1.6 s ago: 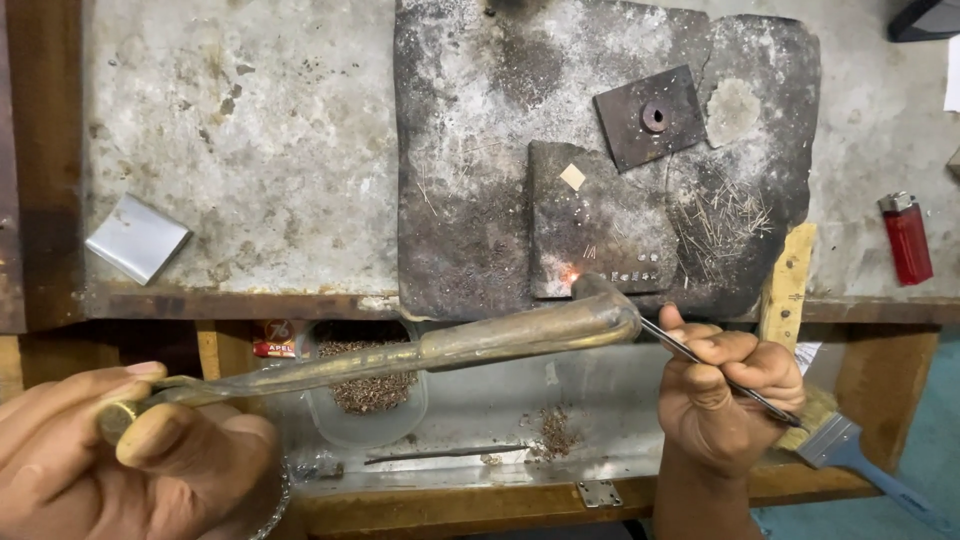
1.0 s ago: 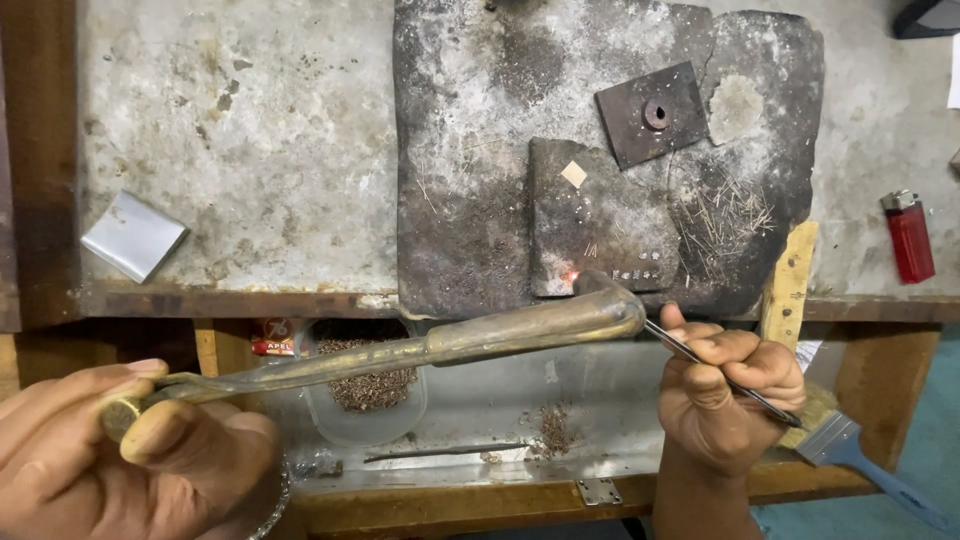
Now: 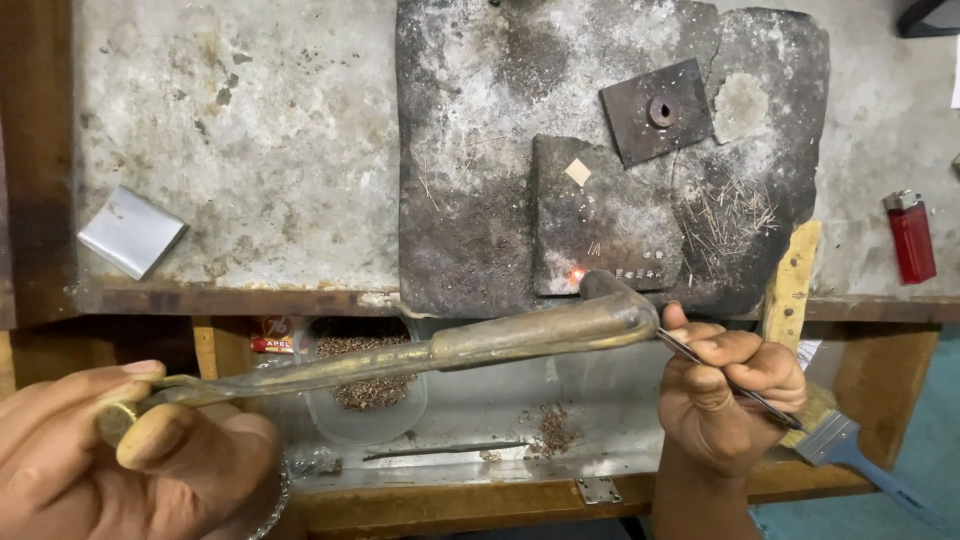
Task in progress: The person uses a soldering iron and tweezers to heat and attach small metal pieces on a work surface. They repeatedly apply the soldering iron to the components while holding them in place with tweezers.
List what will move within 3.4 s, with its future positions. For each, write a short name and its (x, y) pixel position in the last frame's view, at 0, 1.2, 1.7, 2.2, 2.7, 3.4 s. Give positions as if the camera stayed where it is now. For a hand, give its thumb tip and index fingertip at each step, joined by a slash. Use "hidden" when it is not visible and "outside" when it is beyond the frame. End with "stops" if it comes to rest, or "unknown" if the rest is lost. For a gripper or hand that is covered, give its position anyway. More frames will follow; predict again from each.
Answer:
brass soldering torch: (414, 355) (401, 363) (412, 361) (341, 353) (338, 353) (410, 365)
left hand: (122, 423)/(125, 397) (101, 429)/(108, 406) (119, 430)/(109, 399) (49, 450)/(127, 454) (32, 452)/(69, 398) (113, 421)/(101, 400)

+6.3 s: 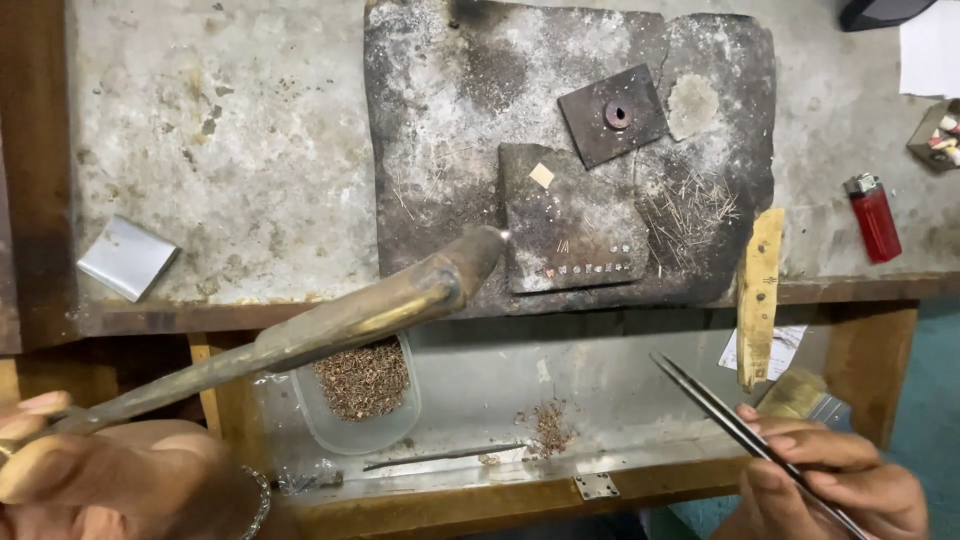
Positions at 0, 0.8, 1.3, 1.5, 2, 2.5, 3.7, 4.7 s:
brass soldering torch: hidden (338, 335) (369, 318) (387, 322) (358, 343) (376, 375) (369, 388) (380, 380)
long metal tweezers: (758, 447) (689, 366) (722, 391) (721, 382) (688, 341) (672, 346) stops
right hand: (756, 472)/(805, 473) (652, 362)/(708, 387) (702, 404)/(765, 429) (701, 390)/(766, 406) (678, 351)/(709, 356) (674, 363)/(705, 367) stops

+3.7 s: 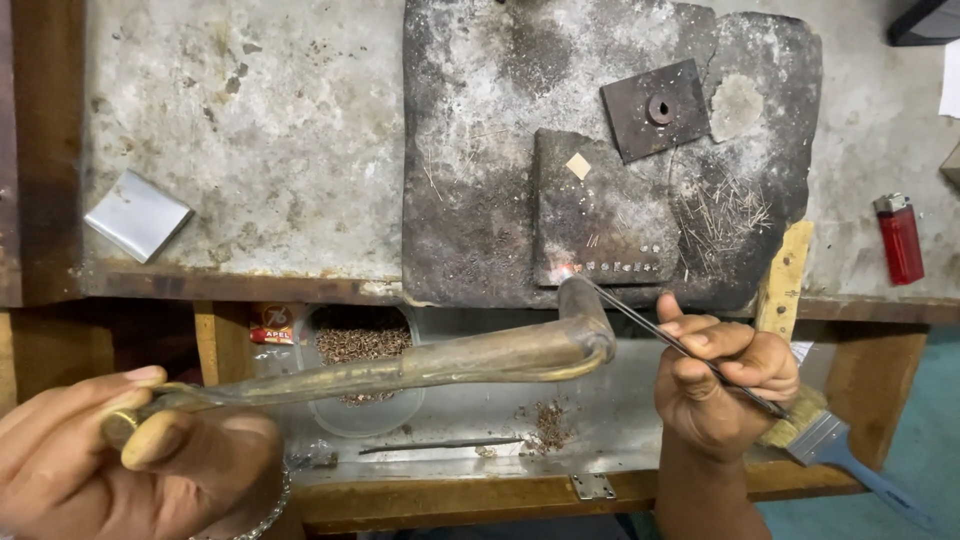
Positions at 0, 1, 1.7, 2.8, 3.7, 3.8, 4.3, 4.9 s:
brass soldering torch: (384, 372) (396, 364) (341, 349) (346, 341) (406, 335) (404, 334) (357, 331) (304, 329)
left hand: (126, 431)/(144, 393) (146, 423)/(145, 388) (90, 426)/(96, 398) (100, 415)/(103, 388) (182, 386)/(177, 372) (181, 382)/(181, 369) (121, 402)/(111, 383) (53, 417)/(81, 391)

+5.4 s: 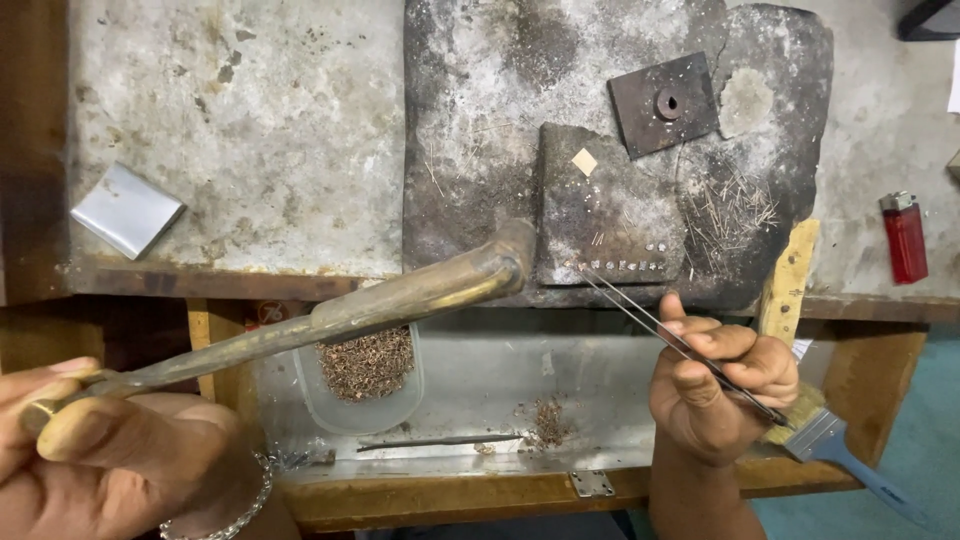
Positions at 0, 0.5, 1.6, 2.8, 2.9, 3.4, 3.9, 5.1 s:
brass soldering torch: (300, 330) (378, 332) (375, 318) (373, 349) (388, 362) (407, 377) (408, 379) (407, 366)
long metal tweezers: (684, 347) (738, 339) (731, 374) (700, 334) (704, 336) (699, 348) stops
left hand: (42, 425)/(72, 394) (148, 398)/(136, 371) (142, 397)/(146, 377) (137, 400)/(116, 384) (155, 407)/(136, 378) (184, 438)/(154, 396) (200, 463)/(159, 391) (174, 394)/(143, 396)
right hand: (684, 372)/(723, 377) (740, 343)/(782, 359) (679, 338)/(740, 394) (706, 358)/(742, 365) (705, 360)/(743, 369) (706, 372)/(744, 376) stops

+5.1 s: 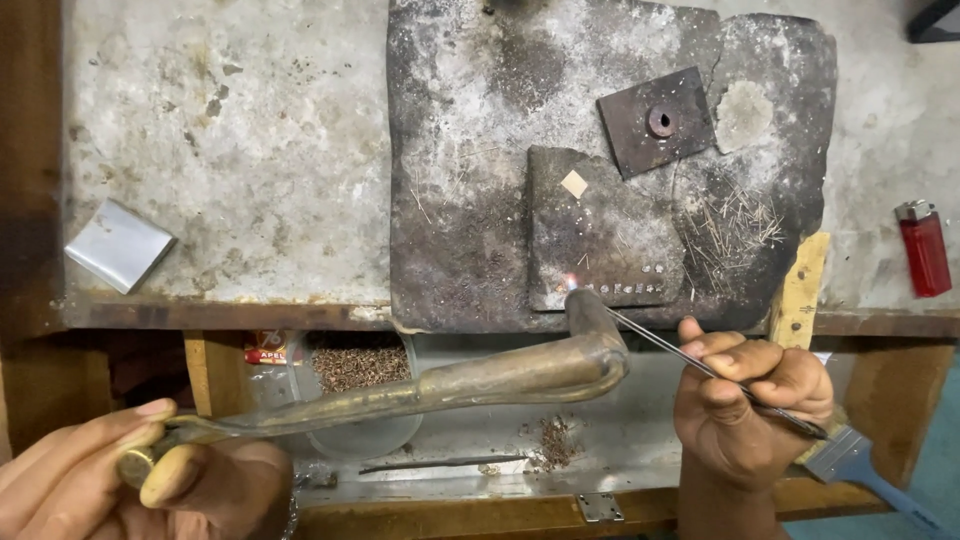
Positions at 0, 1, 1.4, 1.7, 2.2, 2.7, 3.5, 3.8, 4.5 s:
brass soldering torch: (398, 397) (417, 395) (413, 395) (414, 395) (408, 395) (408, 389) (410, 388) (399, 396) (329, 399)
left hand: (155, 436)/(126, 436) (167, 446)/(146, 427) (163, 449)/(144, 426) (167, 442)/(144, 425) (161, 435)/(142, 424) (168, 439)/(143, 419) (166, 440)/(151, 419) (154, 447)/(128, 429) (86, 472)/(93, 432)

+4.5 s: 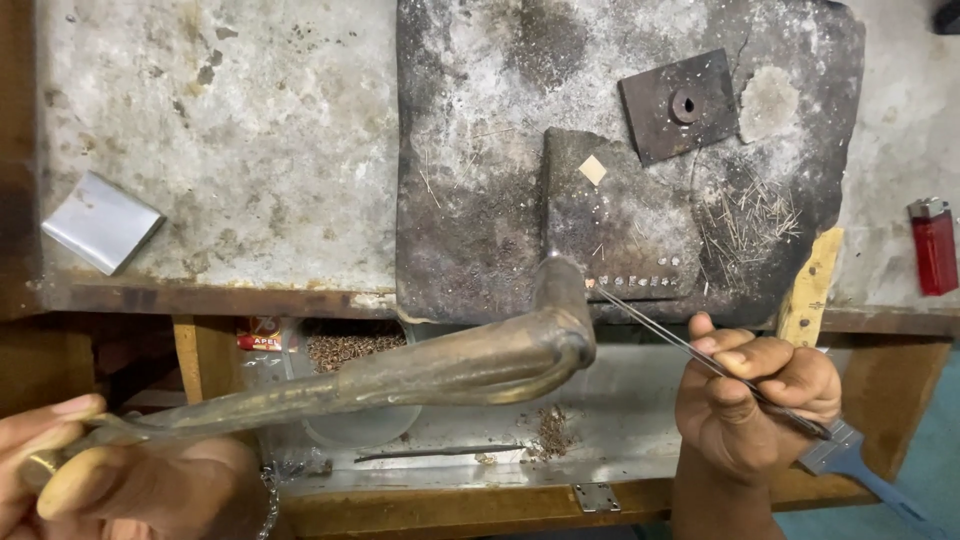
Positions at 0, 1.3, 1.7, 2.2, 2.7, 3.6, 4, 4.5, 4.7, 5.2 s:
brass soldering torch: (330, 391) (351, 354) (385, 342) (411, 338) (409, 387) (427, 381) (414, 376) (432, 375) (417, 378) (391, 384)
long metal tweezers: (713, 363) (741, 382) (771, 418) (784, 418) (735, 361) (722, 365) (721, 368) (722, 368) (728, 369) (712, 408)
left hand: (68, 472)/(75, 425) (77, 437)/(71, 419) (131, 430)/(110, 409) (188, 423)/(173, 404) (166, 452)/(143, 420) (174, 449)/(165, 414) (166, 442)/(153, 408) (186, 438)/(182, 401) (165, 445)/(147, 416) (132, 439)/(102, 424)
right hand: (727, 392)/(765, 391) (707, 386)/(773, 413) (726, 411)/(785, 448) (787, 449)/(847, 462) (734, 379)/(772, 391) (732, 392)/(771, 401) (730, 393)/(771, 400) (730, 393)/(770, 399) (732, 398)/(773, 402) (706, 464)/(745, 452)

